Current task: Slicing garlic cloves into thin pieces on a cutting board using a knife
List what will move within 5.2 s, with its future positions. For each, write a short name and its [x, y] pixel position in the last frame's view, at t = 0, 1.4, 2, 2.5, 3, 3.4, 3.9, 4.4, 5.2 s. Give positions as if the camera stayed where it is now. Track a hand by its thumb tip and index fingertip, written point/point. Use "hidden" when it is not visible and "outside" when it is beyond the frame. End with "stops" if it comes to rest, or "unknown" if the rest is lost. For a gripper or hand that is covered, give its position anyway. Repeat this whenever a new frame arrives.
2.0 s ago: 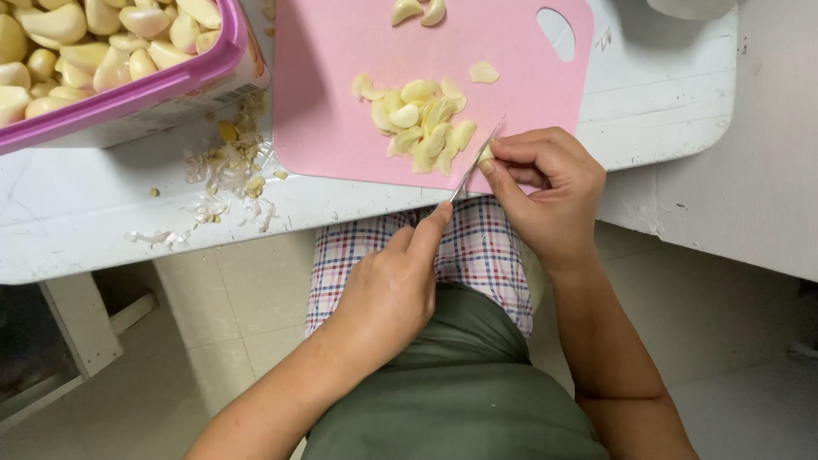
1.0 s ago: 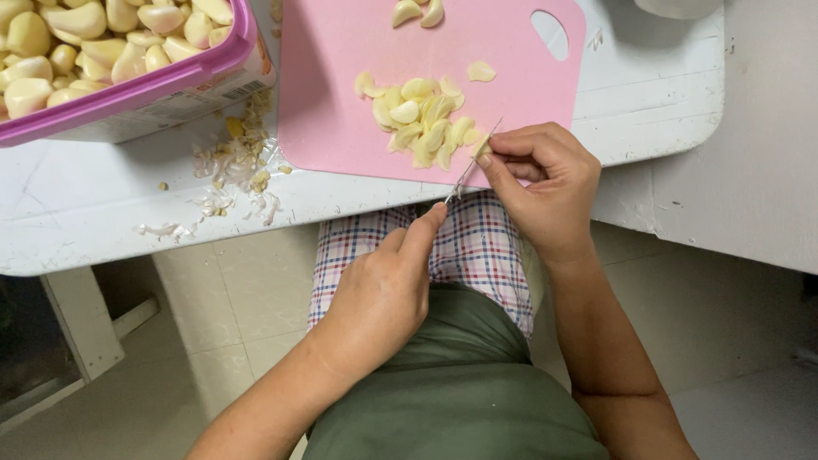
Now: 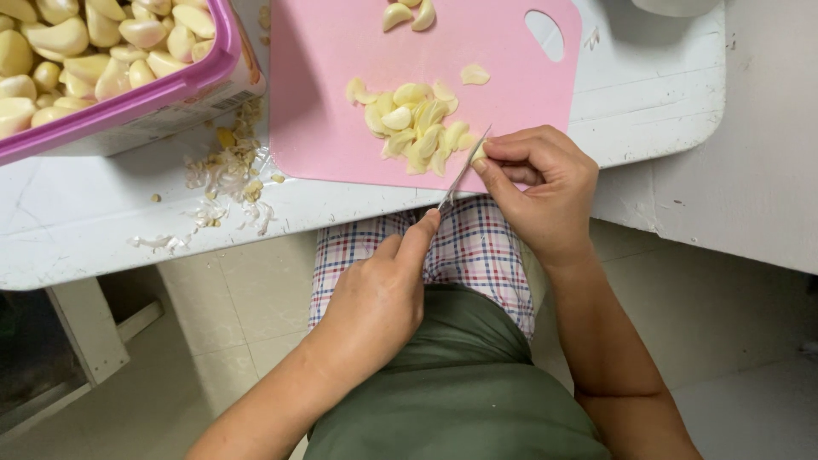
small kitchen knife with dark handle: [450, 193] [449, 200] [456, 189] [458, 178] [461, 186] [453, 196] [458, 186] [467, 171] [460, 187]
left hand: [405, 270]/[434, 212] [404, 276]/[432, 222] [412, 269]/[439, 208] [413, 254]/[441, 196] [413, 263]/[442, 206] [407, 273]/[436, 217] [414, 265]/[441, 208] [422, 251]/[451, 191] [413, 262]/[442, 208]

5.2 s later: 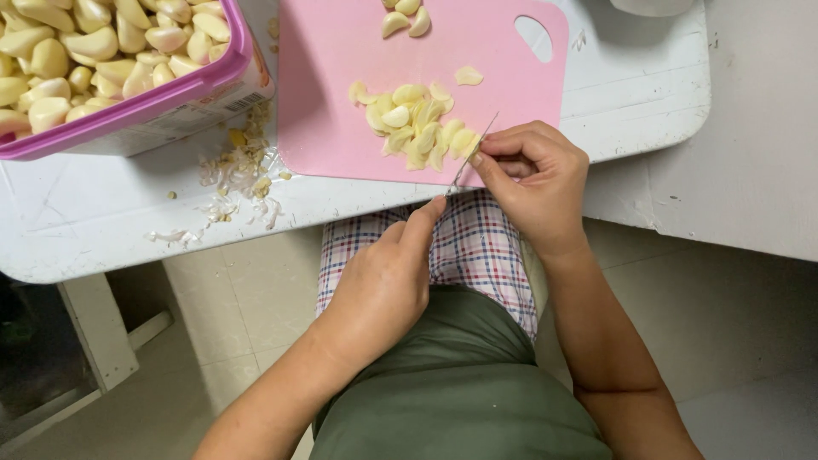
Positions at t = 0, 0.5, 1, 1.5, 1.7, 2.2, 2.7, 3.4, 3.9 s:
small kitchen knife with dark handle: [456, 179] [450, 189] [458, 176] [468, 153] [463, 159] [461, 175] [454, 185] [463, 170] [472, 153]
left hand: [413, 252]/[440, 200] [406, 263]/[433, 207] [416, 252]/[442, 196] [426, 224]/[451, 172] [423, 223]/[445, 178] [417, 245]/[442, 194] [409, 262]/[438, 205] [418, 246]/[447, 189] [430, 228]/[457, 174]

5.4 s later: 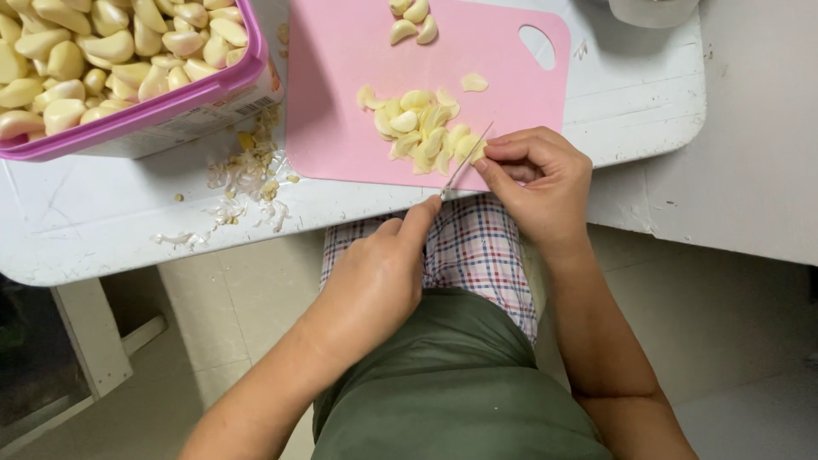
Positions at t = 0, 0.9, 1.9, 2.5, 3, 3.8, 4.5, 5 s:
small kitchen knife with dark handle: [452, 180] [459, 184] [472, 162] [456, 184] [455, 187] [470, 167] [457, 177] [429, 175]
peeled garlic clove: [479, 152] [479, 152] [481, 153] [480, 152] [479, 153] [480, 152] [474, 162] outside
left hand: [405, 251]/[433, 201] [412, 255]/[441, 202] [428, 229]/[455, 182] [411, 251]/[438, 203] [408, 255]/[438, 203] [425, 233]/[451, 187] [417, 236]/[440, 196] [392, 204]/[417, 180]
right hand: [478, 161]/[490, 149] [478, 161]/[490, 149] [480, 160]/[489, 148] [477, 162]/[489, 150] [479, 161]/[490, 148] [479, 160]/[488, 147] [467, 168]/[478, 150] [636, 1]/outside

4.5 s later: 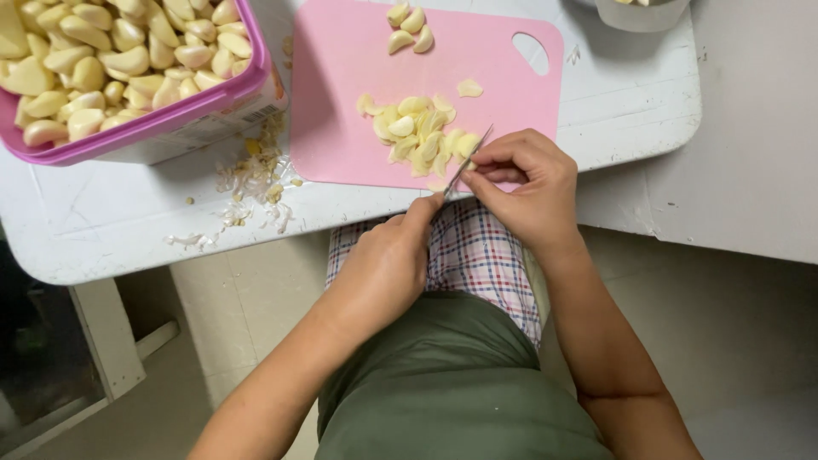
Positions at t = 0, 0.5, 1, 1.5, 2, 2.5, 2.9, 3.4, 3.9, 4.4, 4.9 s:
small kitchen knife with dark handle: [454, 181] [427, 179] [441, 199] [416, 190] [389, 174] [302, 201] [290, 219] [293, 217] [293, 205] [301, 247] [322, 171]
peeled garlic clove: [470, 166] [628, 2] hidden hidden hidden hidden hidden hidden hidden hidden hidden
garlic clove with a bit of skin: [397, 14] [397, 14] [400, 14] outside [447, 93] [324, 147] [298, 156] [300, 156] [303, 159] [354, 157] [367, 173]
left hand: [415, 238]/[439, 200] [391, 207]/[416, 184] [416, 215]/[425, 188] [396, 229]/[399, 192] [375, 221]/[379, 175] [298, 256]/[292, 209] [288, 287]/[285, 237] [285, 280]/[291, 228] [277, 263]/[288, 217] [275, 292]/[295, 252] [319, 240]/[312, 205]
right hand: [464, 172]/[474, 154] [624, 10]/outside [407, 11]/outside outside [456, 104]/[442, 71] [332, 157]/[322, 132] [322, 154]/[307, 149] [325, 152]/[312, 148] [325, 158]/[314, 149] [370, 154]/[357, 133] [382, 169]/[373, 154]

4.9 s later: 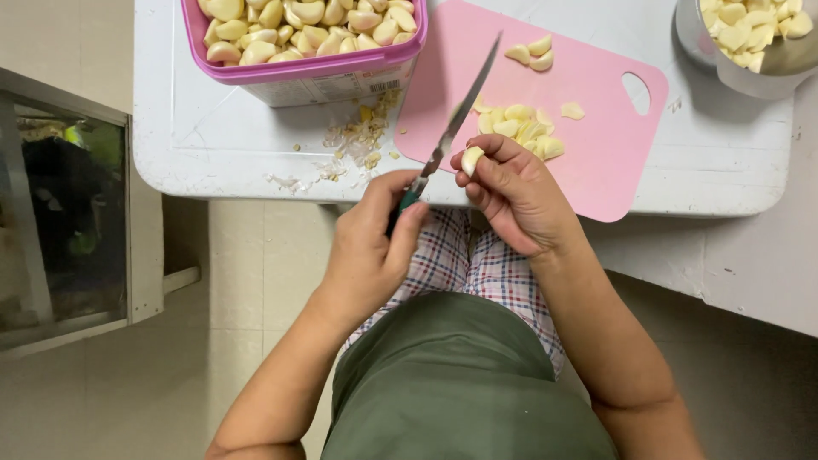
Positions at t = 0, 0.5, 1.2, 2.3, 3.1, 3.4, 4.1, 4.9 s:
small kitchen knife with dark handle: [444, 144] [466, 136] [468, 138] [459, 141] [467, 149] [469, 156] [473, 182] [479, 170]
garlic clove with a bit of skin: [472, 160] [474, 166] [480, 177] [477, 188] [471, 197] [477, 191] [475, 197] [481, 193]
left hand: [421, 206]/[423, 173] [457, 175]/[451, 176] [461, 182]/[462, 181] [459, 190]/[459, 190] [447, 194]/[446, 199] [456, 207]/[459, 208] [459, 200]/[456, 199] [462, 195]/[466, 193]
right hand: [481, 161]/[472, 146] [477, 169]/[482, 154] [480, 179]/[489, 165] [480, 196]/[489, 177] [469, 203]/[478, 190] [485, 193]/[492, 177] [477, 210]/[491, 198] [480, 202]/[493, 189]

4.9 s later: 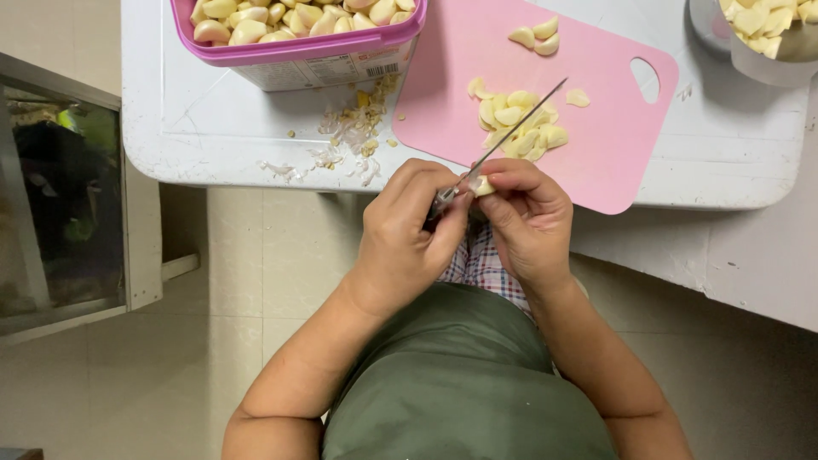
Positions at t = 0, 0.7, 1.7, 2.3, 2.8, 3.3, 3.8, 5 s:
small kitchen knife with dark handle: [481, 162] [481, 166] [497, 171] [436, 135] [417, 125] [446, 145] [376, 114] [512, 192]
garlic clove with a bit of skin: [483, 185] [483, 188] [482, 188] [481, 177] [490, 174] [483, 179] [502, 169] [568, 161]
left hand: [463, 188]/[467, 186] [470, 197]/[468, 184] [462, 193]/[463, 187] [428, 179]/[432, 179] [419, 174]/[425, 170] [464, 185]/[463, 185] [377, 157]/[379, 156] [460, 253]/[491, 206]
right hand: [482, 194]/[495, 181] [489, 196]/[506, 169] [470, 206]/[500, 165] [493, 186]/[496, 160] [498, 187]/[498, 159] [487, 194]/[490, 169] [511, 186]/[510, 160] [569, 164]/[579, 157]

